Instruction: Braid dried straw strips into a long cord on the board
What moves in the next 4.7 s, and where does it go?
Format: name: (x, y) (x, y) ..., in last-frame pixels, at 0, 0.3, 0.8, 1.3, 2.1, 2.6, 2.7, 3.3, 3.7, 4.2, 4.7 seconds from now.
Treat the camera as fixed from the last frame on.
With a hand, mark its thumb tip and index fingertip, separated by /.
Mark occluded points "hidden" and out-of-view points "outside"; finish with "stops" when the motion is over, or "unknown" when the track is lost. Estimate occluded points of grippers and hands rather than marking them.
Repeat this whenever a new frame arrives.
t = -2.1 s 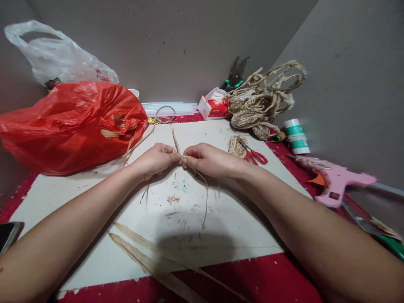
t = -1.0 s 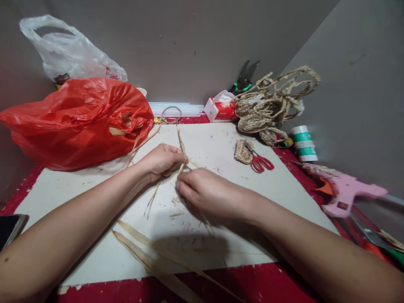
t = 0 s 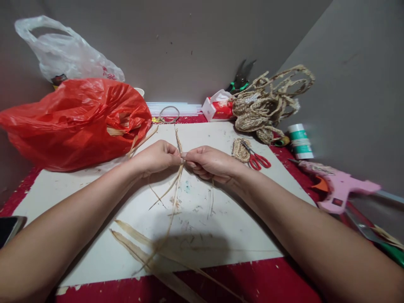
narrow straw strip: (177, 259) (177, 259) (177, 259) (177, 259) (177, 259) (122, 247) (160, 263) (193, 216) (182, 219) (174, 217) (171, 216)
left hand: (184, 162)/(176, 165) (185, 168)/(182, 175) (184, 155)/(177, 163) (188, 154)/(183, 163) (183, 162)/(176, 166) (182, 161)/(174, 166) (182, 161)/(173, 166) (180, 159)/(180, 166) (181, 153)/(178, 163) (183, 153)/(179, 162) (179, 150)/(178, 159)
right hand: (179, 157)/(196, 165) (179, 158)/(196, 164) (183, 157)/(187, 163) (181, 159)/(186, 166) (155, 223)/(157, 237) (133, 258)/(132, 264) (141, 248)/(141, 251) (179, 175)/(187, 179) (175, 175)/(184, 180) (174, 173)/(177, 185) (175, 174)/(181, 182)

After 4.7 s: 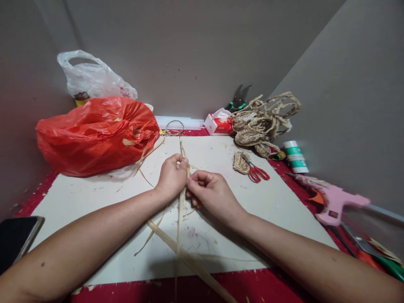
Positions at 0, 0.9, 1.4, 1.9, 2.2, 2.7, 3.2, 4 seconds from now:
narrow straw strip: (180, 221) (172, 226) (250, 192) (235, 219) (225, 235) (207, 265) stops
left hand: (187, 160)/(186, 168) (191, 162)/(189, 169) (189, 161)/(187, 170) (190, 162)/(186, 170) (190, 162)/(186, 170) (194, 162)/(188, 166) (195, 159)/(191, 166) (199, 158)/(193, 168)
right hand: (185, 182)/(190, 189) (191, 178)/(194, 184) (314, 160)/(325, 176) (286, 188)/(280, 186) (191, 205)/(195, 216) (215, 179)/(217, 194) (206, 169)/(212, 185) (209, 174)/(216, 188)

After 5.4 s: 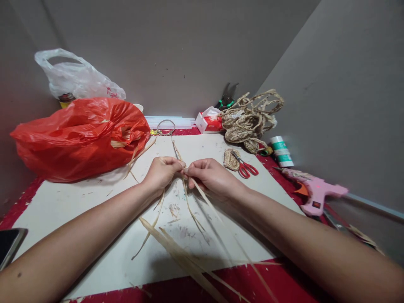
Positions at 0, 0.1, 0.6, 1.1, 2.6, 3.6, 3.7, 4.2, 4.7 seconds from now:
left hand: (187, 165)/(185, 169) (186, 165)/(183, 169) (186, 162)/(184, 163) (179, 164)/(176, 161) (190, 187)/(194, 183) (184, 170)/(175, 176) (182, 169)/(172, 174) (184, 169)/(180, 177) (183, 173)/(183, 179)
right hand: (186, 172)/(190, 181) (183, 173)/(189, 183) (189, 154)/(195, 165) (177, 162)/(183, 171) (180, 176)/(185, 182) (182, 174)/(186, 178) (182, 175)/(186, 178) (184, 177)/(191, 181) (192, 173)/(198, 182)

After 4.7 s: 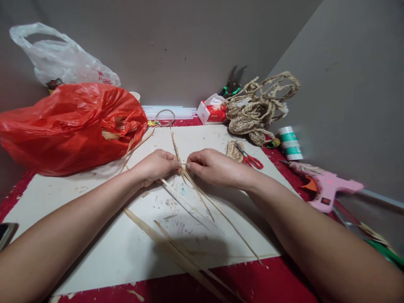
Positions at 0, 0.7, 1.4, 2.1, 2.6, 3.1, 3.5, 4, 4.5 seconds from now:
left hand: (180, 166)/(179, 173) (183, 167)/(179, 173) (186, 165)/(184, 173) (181, 178)/(178, 183) (202, 201)/(192, 213) (180, 162)/(180, 170) (183, 166)/(181, 172) (182, 167)/(176, 171) (186, 168)/(180, 172)
right hand: (190, 167)/(196, 176) (182, 189)/(188, 200) (176, 159)/(186, 173) (176, 164)/(193, 170) (181, 164)/(188, 168) (180, 165)/(185, 172) (183, 168)/(187, 178) (185, 174)/(187, 184) (192, 234)/(206, 237)

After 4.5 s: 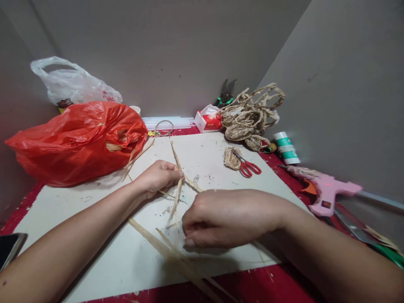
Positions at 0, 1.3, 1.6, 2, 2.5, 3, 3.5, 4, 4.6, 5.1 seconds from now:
left hand: (185, 176)/(180, 180) (180, 188)/(175, 196) (187, 218)/(189, 222) (179, 171)/(178, 180) (183, 174)/(183, 182) (182, 177)/(178, 181) (183, 175)/(178, 177) (185, 174)/(177, 178) (187, 175)/(185, 183) (183, 185)/(180, 193)
right hand: (192, 240)/(206, 243) (179, 175)/(194, 178) (179, 177)/(184, 182) (182, 173)/(186, 179) (182, 179)/(186, 187) (187, 179)/(194, 187) (184, 186)/(188, 196) (183, 163)/(192, 175) (178, 170)/(194, 179) (175, 177)/(191, 183)

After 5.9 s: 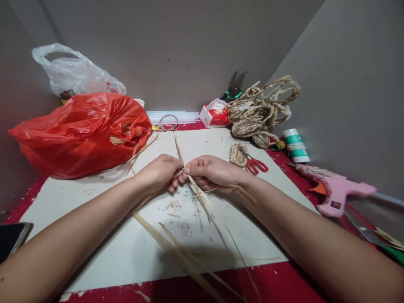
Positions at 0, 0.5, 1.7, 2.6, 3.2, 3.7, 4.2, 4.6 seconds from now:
narrow straw strip: (199, 263) (199, 263) (169, 264) hidden (63, 255) (176, 228) (188, 200) (188, 216)
wide straw strip: (177, 257) (177, 257) (172, 241) (145, 203) (107, 181) (72, 197) stops
left hand: (183, 166)/(183, 176) (188, 173)/(183, 181) (184, 176)/(179, 181) unknown
right hand: (182, 172)/(187, 178) (184, 179)/(190, 184) (178, 257)/(181, 265) (74, 233)/(98, 232) (85, 167)/(83, 169) (174, 165)/(180, 164) (192, 171)/(191, 169) (191, 172)/(192, 177)

